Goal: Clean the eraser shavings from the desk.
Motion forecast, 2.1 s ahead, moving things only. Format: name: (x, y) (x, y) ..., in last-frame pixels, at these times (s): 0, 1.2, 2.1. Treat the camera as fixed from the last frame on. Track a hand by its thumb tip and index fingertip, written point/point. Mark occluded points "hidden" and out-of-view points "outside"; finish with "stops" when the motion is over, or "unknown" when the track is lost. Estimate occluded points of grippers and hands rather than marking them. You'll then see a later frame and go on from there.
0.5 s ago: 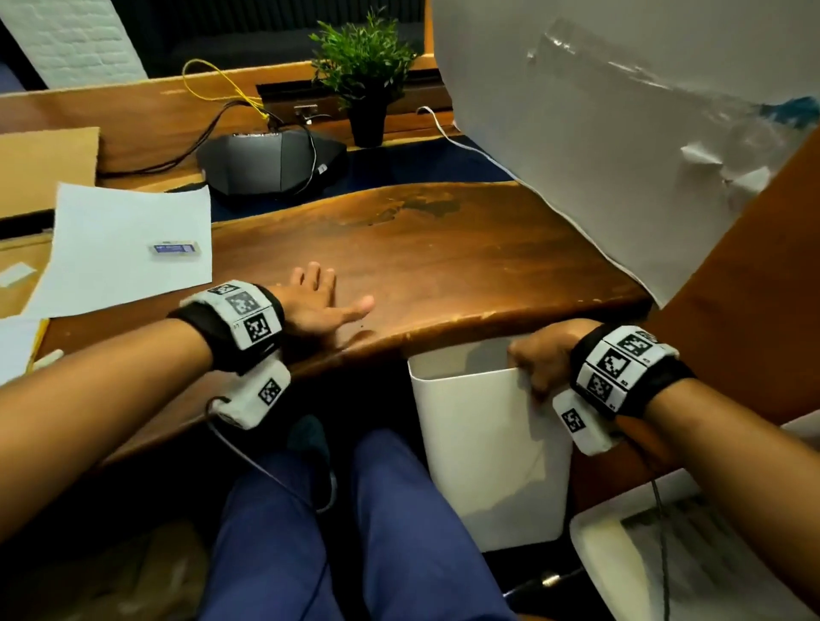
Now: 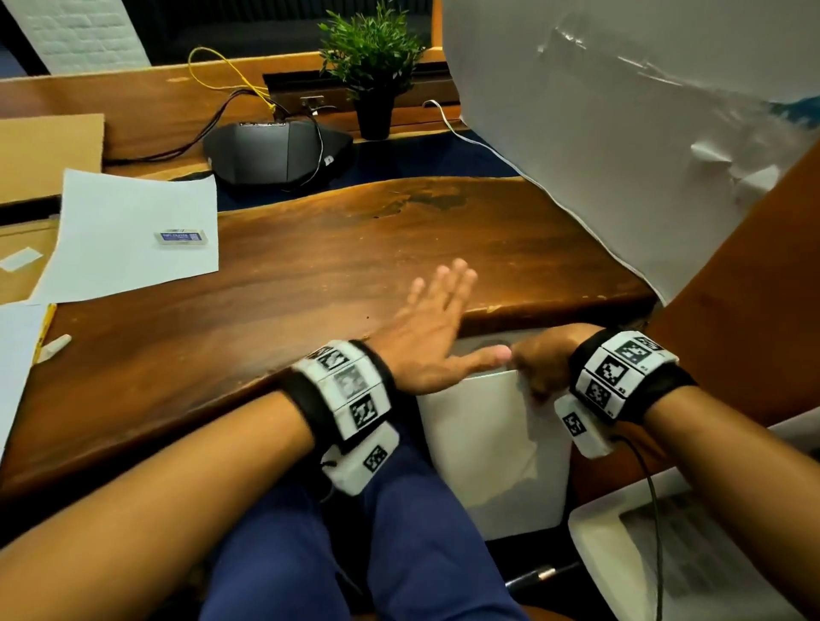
small white plastic bin: (496, 443) (457, 437) (474, 442)
left hand: (507, 357)/(470, 273) (436, 341)/(447, 284) (457, 327)/(457, 276)
right hand: (533, 400)/(521, 382) (499, 398)/(486, 395) (486, 476)/(483, 478)

